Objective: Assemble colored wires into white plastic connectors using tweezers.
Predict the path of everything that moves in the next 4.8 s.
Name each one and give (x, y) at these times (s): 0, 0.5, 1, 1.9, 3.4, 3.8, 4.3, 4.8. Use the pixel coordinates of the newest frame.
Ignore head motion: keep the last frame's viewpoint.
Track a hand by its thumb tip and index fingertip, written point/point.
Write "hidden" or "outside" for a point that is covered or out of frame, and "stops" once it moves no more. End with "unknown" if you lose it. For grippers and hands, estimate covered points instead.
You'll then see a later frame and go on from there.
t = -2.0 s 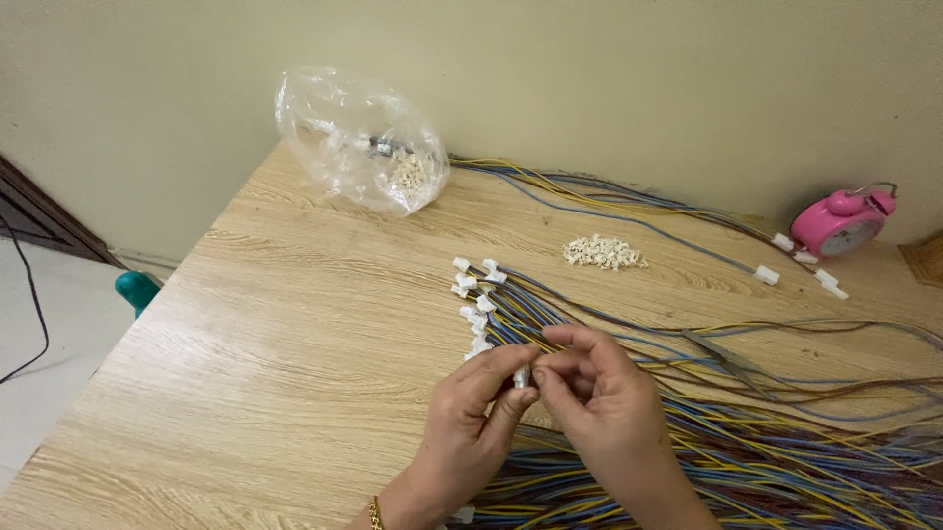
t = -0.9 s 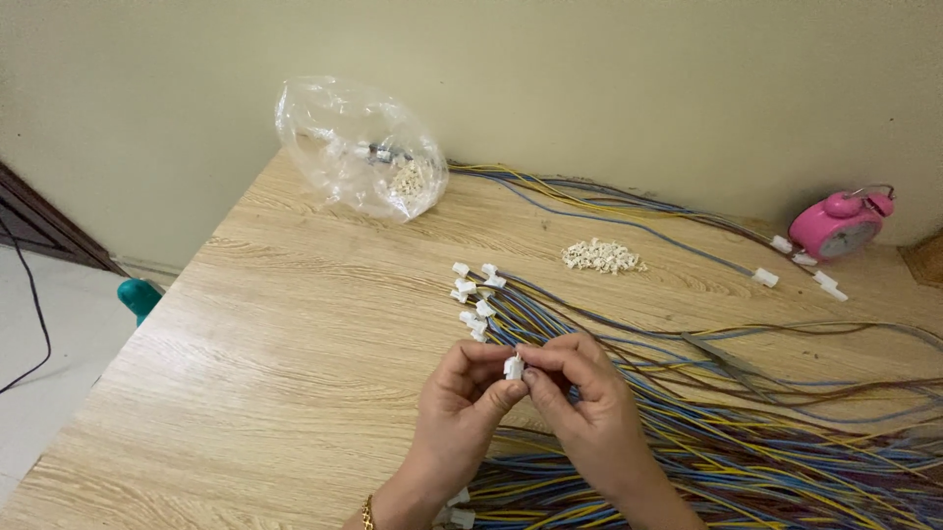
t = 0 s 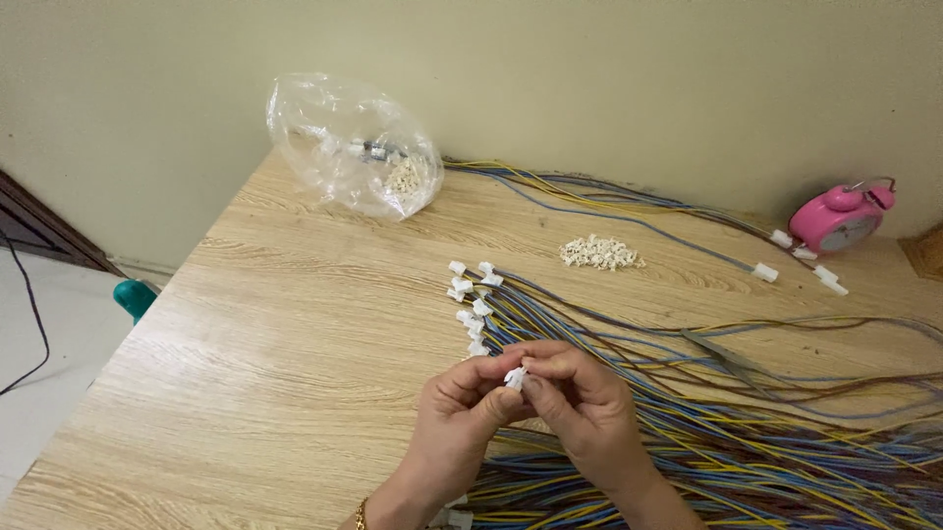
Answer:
white plastic connector with colored wires: (514, 378) (516, 368) (517, 374) (516, 376) (499, 362) (501, 352) (506, 357) (519, 379)
left hand: (513, 391)/(520, 361) (503, 369)/(528, 355) (504, 376)/(530, 369) (504, 378)/(529, 371) (484, 353)/(512, 353) (487, 354)/(504, 330) (510, 374)/(510, 328) (522, 390)/(532, 354)
right hand: (532, 382)/(526, 373) (535, 384)/(538, 365) (530, 392)/(537, 376) (527, 385)/(538, 381) (533, 374)/(523, 335) (535, 383)/(534, 360) (539, 396)/(543, 366) (536, 393)/(539, 382)

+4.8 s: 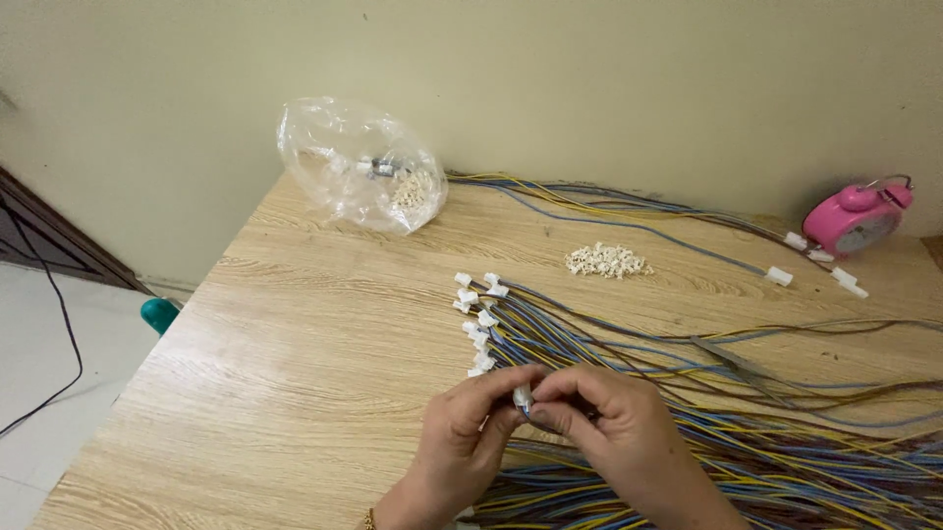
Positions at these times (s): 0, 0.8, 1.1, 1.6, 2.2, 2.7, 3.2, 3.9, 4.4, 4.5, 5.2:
white plastic connector with colored wires: (522, 397) (525, 406) (522, 403) (520, 397) (529, 416) (524, 413) (534, 417) (532, 412) (518, 393) (515, 390) (524, 400)
right hand: (539, 411)/(542, 400) (531, 423)/(542, 417) (528, 418)/(543, 418) (542, 411)/(542, 396) (544, 421)/(548, 416) (538, 419)/(530, 407) (540, 421)/(548, 419) (541, 412)/(547, 404) (562, 402)/(545, 386) (563, 400)/(549, 377) (546, 406)/(529, 398)

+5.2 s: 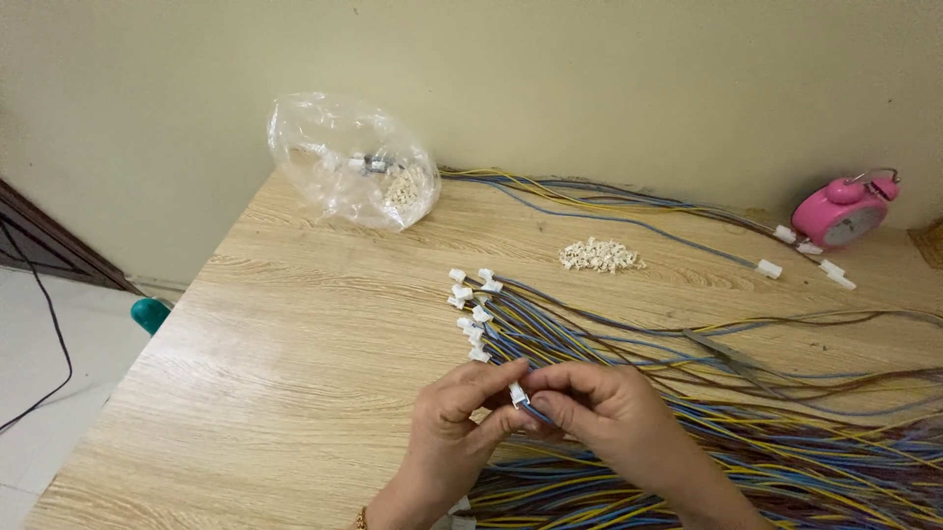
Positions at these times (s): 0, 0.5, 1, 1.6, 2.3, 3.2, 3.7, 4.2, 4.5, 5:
white plastic connector with colored wires: (519, 395) (523, 383) (509, 387) (500, 384) (508, 374) (573, 407) (567, 414) (546, 382) (534, 382) (528, 375)
left hand: (529, 414)/(524, 363) (518, 401)/(526, 348) (510, 394)/(509, 379) (495, 384)/(496, 376) (507, 385)/(502, 370) (551, 399)/(556, 386) (544, 402)/(555, 402) (531, 374)/(539, 367) (522, 377)/(528, 373) (512, 368)/(525, 364)
right hand: (541, 400)/(524, 393) (546, 391)/(529, 378) (537, 401)/(542, 384) (519, 414)/(524, 394) (538, 407)/(540, 391) (609, 437)/(594, 409) (592, 438)/(582, 414) (555, 401)/(559, 388) (544, 395)/(548, 387) (545, 391)/(537, 378)

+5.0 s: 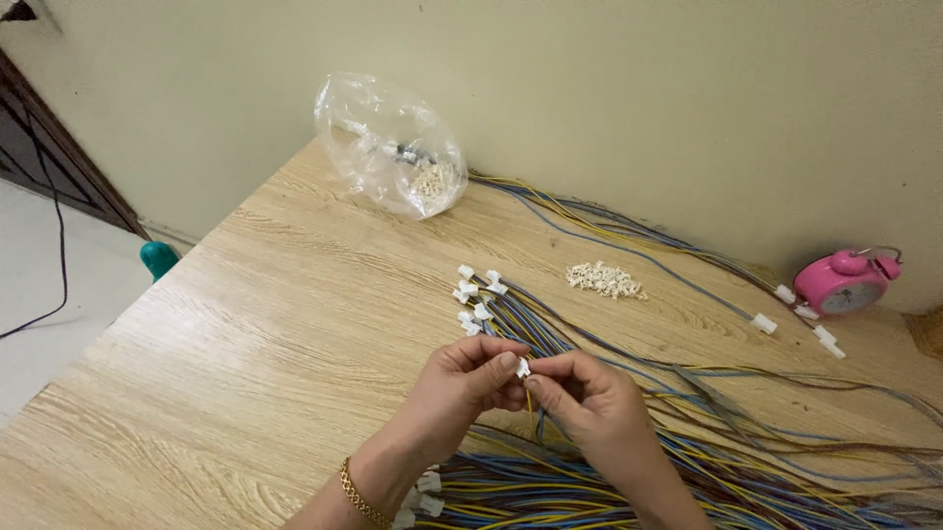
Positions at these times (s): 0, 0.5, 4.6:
white plastic connector with colored wires: (523, 368) (532, 401) hidden
left hand: (510, 357)/(523, 357) (521, 386)/(527, 388) unknown
right hand: (536, 386)/(530, 372) (536, 403)/(544, 395) unknown

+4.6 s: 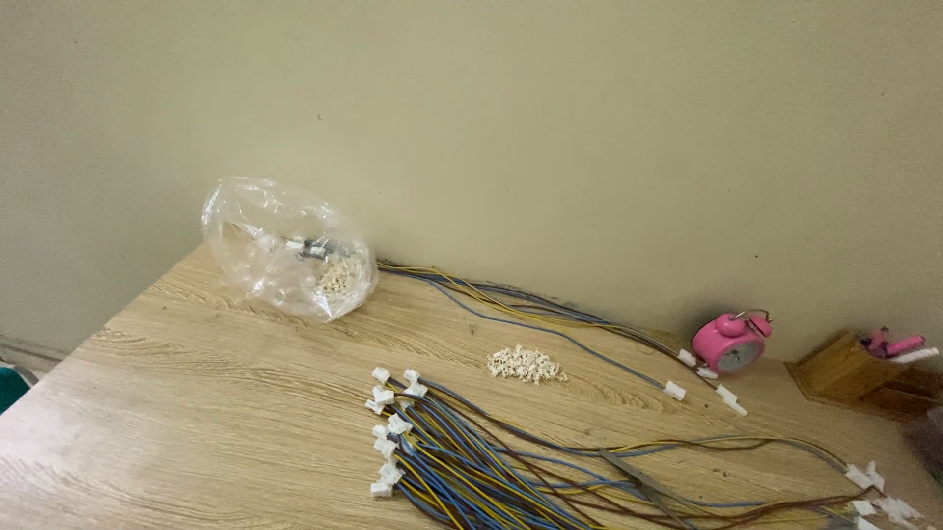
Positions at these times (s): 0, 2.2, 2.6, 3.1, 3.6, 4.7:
white plastic connector with colored wires: hidden (569, 500) (563, 479) (559, 474) (556, 483) (540, 445)

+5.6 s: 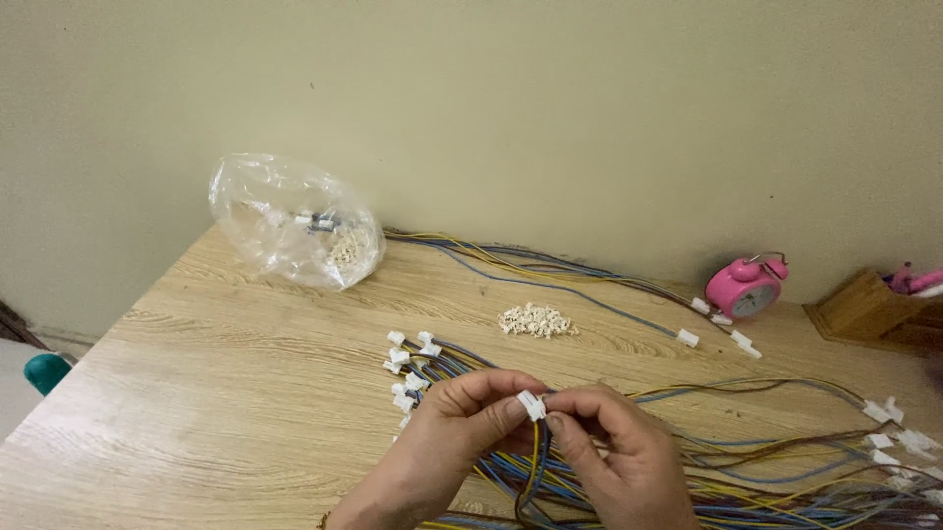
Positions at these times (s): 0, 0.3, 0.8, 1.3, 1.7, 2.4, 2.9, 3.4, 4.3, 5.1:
white plastic connector with colored wires: (532, 405) (517, 389) (518, 395) (519, 395) (526, 403) (533, 409) (538, 422) (543, 415) (522, 388) (531, 405)
left hand: (520, 402)/(539, 393) (506, 387)/(524, 377) (510, 396)/(518, 386) (510, 398)/(524, 379) (516, 407)/(538, 383) (524, 408)/(540, 396) (530, 421)/(547, 411) (534, 422)/(549, 406) (508, 384)/(520, 365) (523, 404)/(522, 401)
right hand: (555, 422)/(551, 408) (538, 430)/(530, 407) (543, 421)/(549, 410) (540, 424)/(549, 407) (550, 426)/(551, 406) (542, 428)/(550, 415) (541, 438)/(556, 431) (547, 434)/(562, 431) (534, 420)/(547, 404) (540, 427)/(549, 414)

